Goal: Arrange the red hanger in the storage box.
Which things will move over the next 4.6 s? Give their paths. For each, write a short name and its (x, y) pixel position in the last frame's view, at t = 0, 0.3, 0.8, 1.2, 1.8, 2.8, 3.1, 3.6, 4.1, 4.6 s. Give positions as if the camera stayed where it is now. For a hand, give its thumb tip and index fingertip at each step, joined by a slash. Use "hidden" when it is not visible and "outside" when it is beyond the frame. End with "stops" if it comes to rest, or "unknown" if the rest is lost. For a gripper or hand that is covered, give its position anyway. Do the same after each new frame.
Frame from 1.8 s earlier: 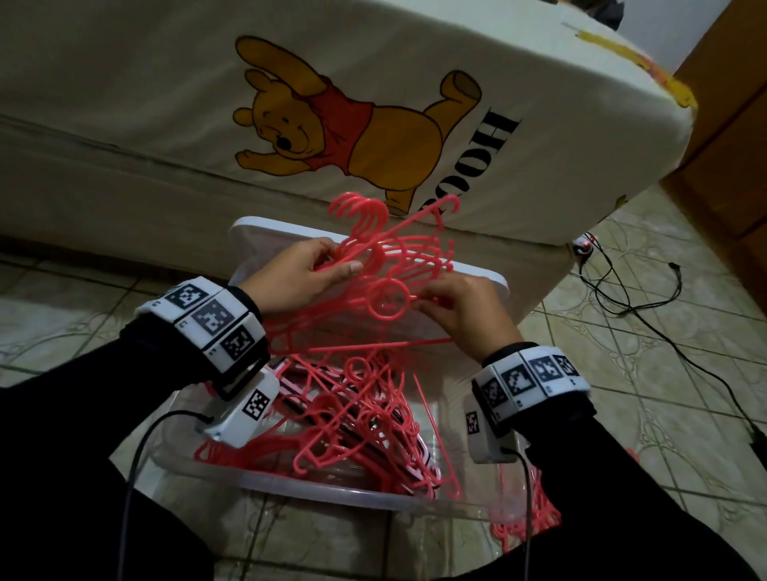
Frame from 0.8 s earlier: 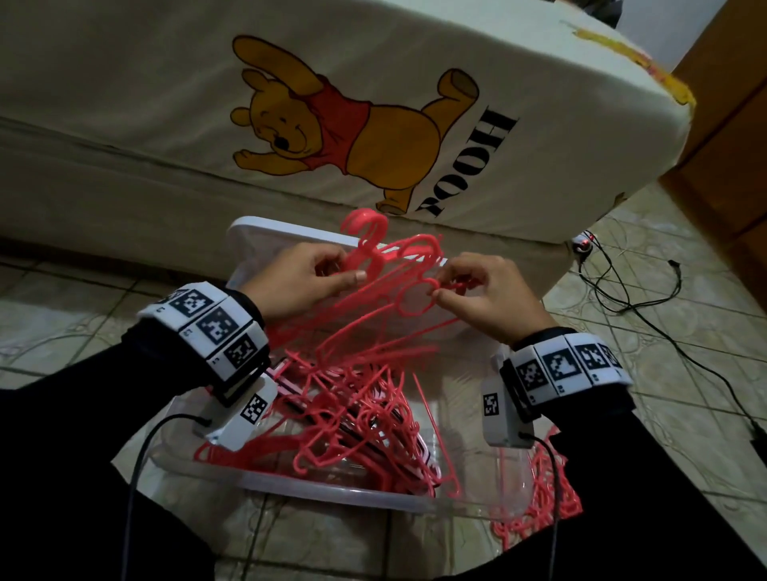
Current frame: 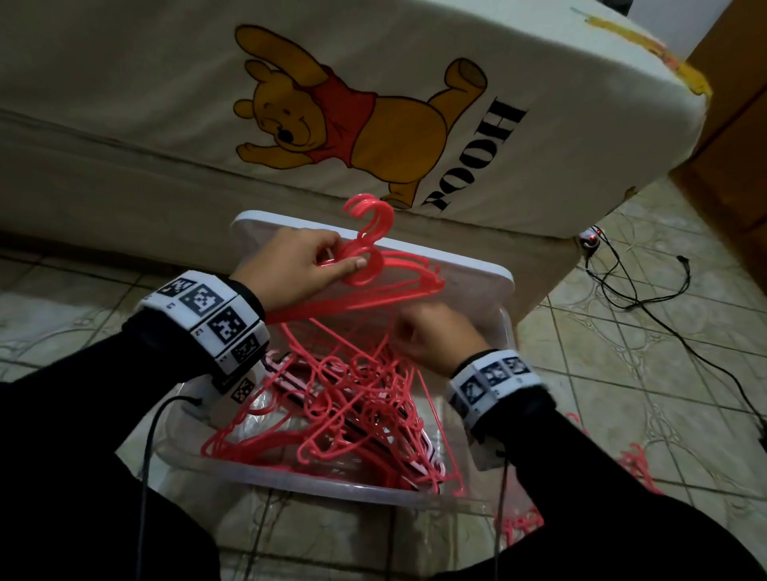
bunch of red hangers: (360, 271) (360, 266) (354, 256) (357, 264) (365, 274) (361, 273) (356, 269) (346, 260) (352, 270) (375, 297)
red plastic hanger: hidden (362, 355) (359, 342) (374, 318) hidden hidden hidden hidden hidden hidden
red plastic hanger: hidden hidden hidden hidden (353, 406) (370, 373) (356, 363) (372, 344) (388, 355) (392, 308)
left hand: (365, 258)/(351, 262) (363, 267)/(346, 265) (353, 254)/(341, 258) (363, 261)/(342, 268) (368, 274)/(351, 271) (360, 278)/(342, 272) (363, 273)/(343, 267) (353, 252)/(332, 261) (361, 261)/(343, 266) (385, 276)/(361, 302)
right hand: (395, 338)/(401, 337) (370, 383)/(361, 364) (364, 365)/(358, 360) (417, 310)/(405, 308) (427, 326)/(423, 327) (375, 377)/(370, 366) (383, 340)/(381, 354) (398, 341)/(386, 348) (386, 351)/(385, 354) (379, 297)/(374, 299)

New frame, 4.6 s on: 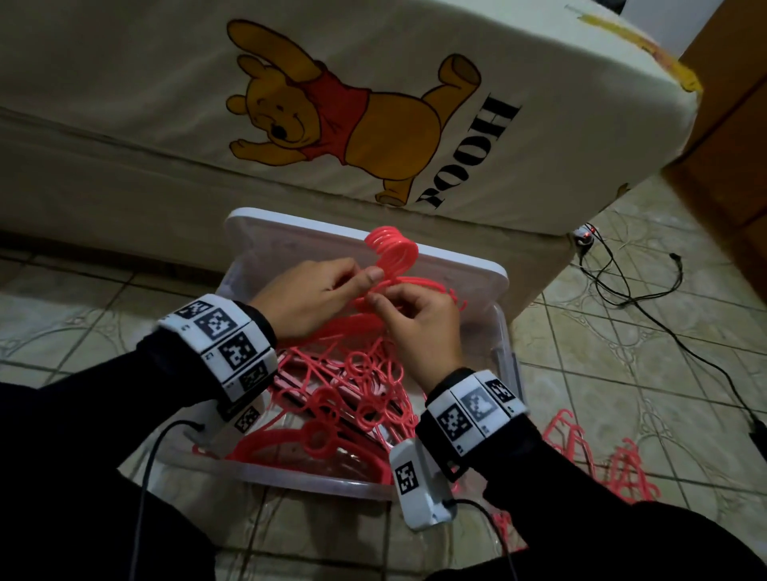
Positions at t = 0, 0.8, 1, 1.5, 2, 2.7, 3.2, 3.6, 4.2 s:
bunch of red hangers: (369, 294) (372, 280) (376, 283) (368, 276) (359, 273) (363, 277) (349, 267) (343, 264) (343, 255)
red plastic hanger: hidden (398, 405) (393, 395) (395, 366) (377, 303) (371, 286) hidden hidden hidden
red plastic hanger: hidden hidden hidden hidden hidden hidden (307, 384) (295, 389) (311, 364)
left hand: (379, 272)/(355, 298) (383, 275)/(361, 279) (386, 277)/(364, 282) (376, 269)/(356, 274) (371, 262)/(347, 275) (363, 288)/(355, 274) (348, 274)/(340, 263) (343, 271)/(333, 260) (341, 262)/(329, 245)
right hand: (373, 293)/(368, 295) (386, 394)/(381, 380) (383, 399)/(381, 388) (398, 365)/(398, 364) (396, 310)/(387, 294) (380, 279)/(397, 272) (347, 398)/(337, 393) (319, 403)/(317, 395) (354, 329)/(348, 324)

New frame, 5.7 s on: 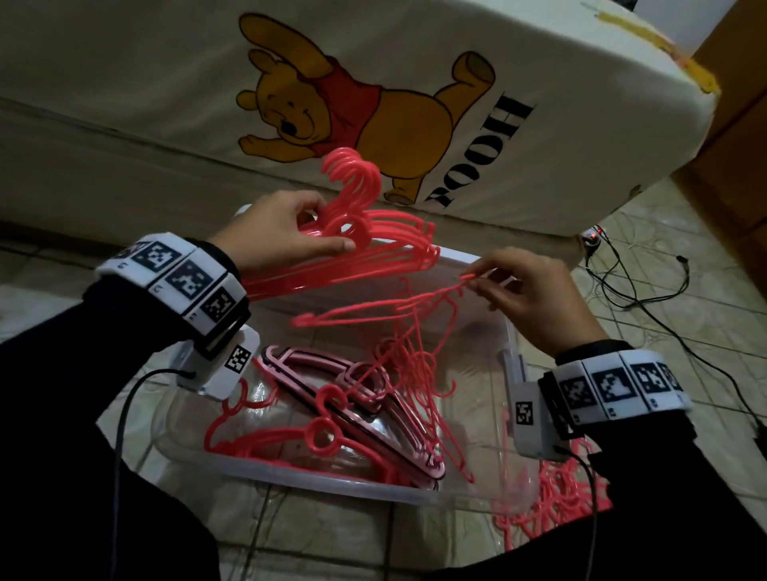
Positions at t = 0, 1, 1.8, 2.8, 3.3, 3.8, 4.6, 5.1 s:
bunch of red hangers: (344, 240) (361, 278) (328, 279) (331, 280) (332, 278) (326, 267) (322, 213) (343, 244)
red plastic hanger: (389, 307) (376, 290) hidden hidden hidden hidden hidden hidden
red plastic hanger: (422, 365) (422, 365) (397, 351) (389, 341) (389, 340) (407, 347) (436, 305) (411, 375)
left hand: (363, 247)/(339, 234) (355, 288)/(345, 256) (314, 291)/(319, 248) (314, 311)/(326, 250) (313, 300)/(326, 256) (337, 270)/(324, 258) (336, 223)/(321, 193) (370, 266)/(349, 223)
right hand: (467, 284)/(464, 277) (396, 267)/(407, 262) (388, 349)/(389, 347) (392, 337)/(381, 328) (397, 338)/(381, 329) (406, 354)/(408, 351) (468, 300)/(458, 294) (431, 354)/(422, 339)

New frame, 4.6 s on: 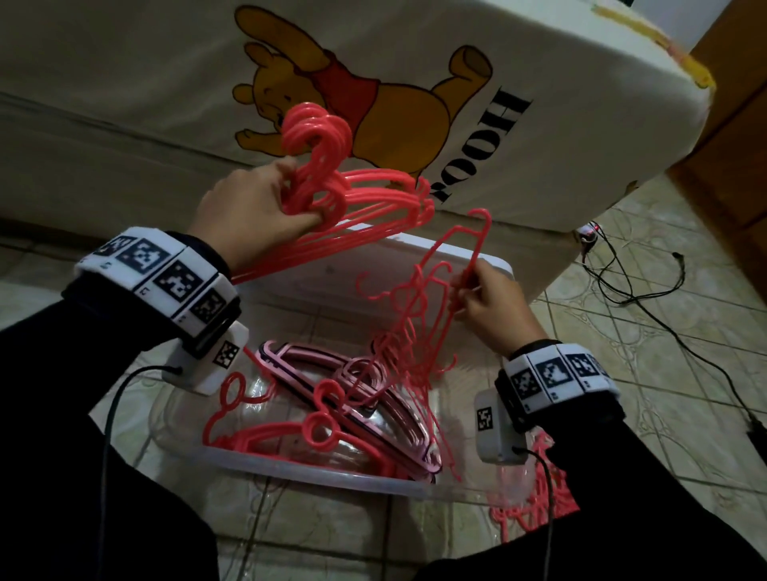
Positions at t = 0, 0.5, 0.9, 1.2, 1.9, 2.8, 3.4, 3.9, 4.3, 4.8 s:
bunch of red hangers: (320, 207) (340, 239) (342, 245) (338, 244) (341, 239) (346, 244) stops
red plastic hanger: (434, 300) (409, 370) (407, 369) (424, 374) (425, 337) (401, 372) (385, 372) (398, 372) (403, 365) (404, 361)
left hand: (333, 217)/(318, 187) (368, 260)/(347, 217) (364, 266)/(335, 234) (356, 263)/(327, 233) (361, 251)/(333, 222) (366, 252)/(332, 230) (360, 255)/(328, 231) (358, 253)/(328, 227) (358, 255)/(327, 228) (361, 258)/(334, 229)
right hand: (465, 295)/(455, 289) (428, 348)/(419, 334) (391, 385)/(427, 331) (443, 337)/(448, 339) (445, 271)/(444, 284) (406, 314)/(401, 305) (386, 360)/(379, 356) (390, 320)/(392, 310) (399, 313)/(413, 302) (404, 299)/(397, 303)

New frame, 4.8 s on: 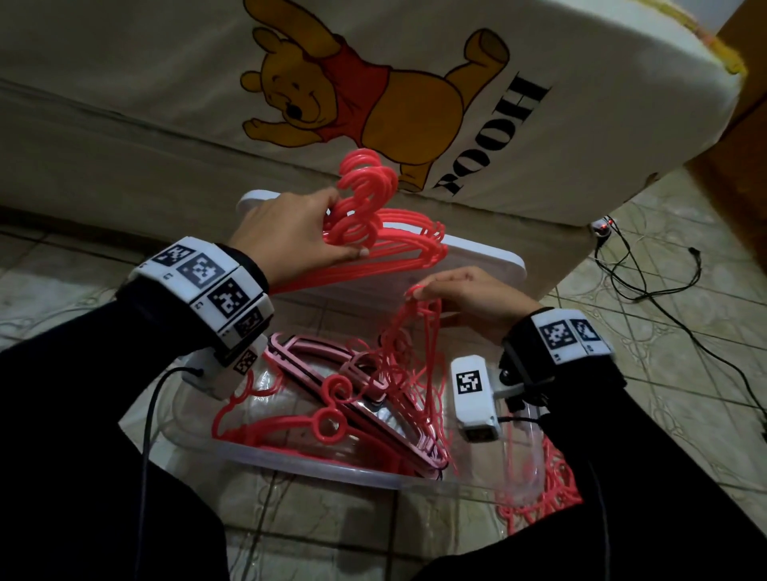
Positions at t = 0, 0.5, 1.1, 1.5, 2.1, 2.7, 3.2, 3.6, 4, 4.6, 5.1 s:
bunch of red hangers: (355, 238) (355, 238) (382, 256) (356, 220) (365, 233) (362, 229) (365, 241) (359, 220) (340, 184) (386, 261) (376, 260)
red plastic hanger: (413, 357) (416, 332) (418, 299) (442, 289) (402, 327) (427, 279) (408, 279) (436, 289) (435, 293) (404, 278) hidden
left hand: (371, 251)/(343, 221) (371, 253)/(345, 222) (413, 287)/(384, 242) (389, 233)/(356, 193) (399, 247)/(376, 209) (393, 239)/(373, 209) (377, 238)/(362, 218) (399, 235)/(372, 208) (373, 188)/(343, 162) (409, 279)/(383, 246) (392, 267)/(366, 248)
right hand: (414, 294)/(406, 297) (446, 266)/(437, 266) (452, 221)/(459, 213) (538, 219)/(543, 212) (462, 238)/(469, 232) (530, 209)/(534, 202) (404, 286)/(415, 280) (419, 279)/(437, 289) (446, 306)/(444, 298) (421, 277)/(417, 273) (438, 320)/(444, 319)

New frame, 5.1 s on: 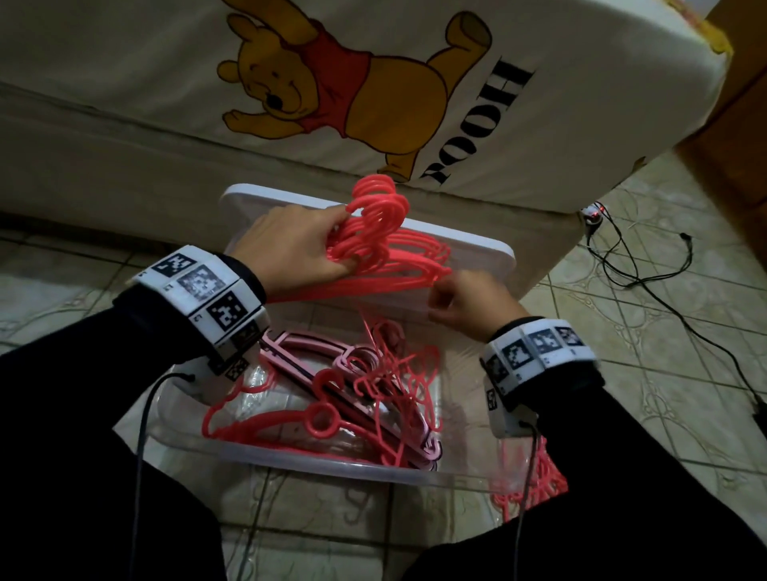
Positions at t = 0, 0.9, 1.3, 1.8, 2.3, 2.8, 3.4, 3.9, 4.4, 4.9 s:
bunch of red hangers: (361, 252) (354, 246) (350, 241) (337, 213) (341, 213) (308, 181) (349, 218) (355, 238) (372, 265) (377, 298)
red plastic hanger: (397, 374) (387, 368) (363, 356) (378, 330) (353, 379) (374, 329) (411, 237) (372, 258) hidden hidden
left hand: (376, 258)/(351, 240) (365, 258)/(346, 231) (365, 253)/(343, 224) (360, 216)/(336, 189) (365, 216)/(342, 194) (331, 191)/(300, 153) (382, 230)/(352, 199) (369, 252)/(352, 216) (380, 268)/(372, 246) (352, 317)/(355, 266)
right hand: (427, 311)/(434, 309) (388, 392)/(390, 387) (356, 370)/(376, 361) (415, 330)/(423, 330) (401, 385)/(401, 384) (422, 343)/(410, 342) (392, 298)/(394, 289) (401, 275)/(404, 276) (410, 272)/(413, 241) (410, 288)/(405, 279)

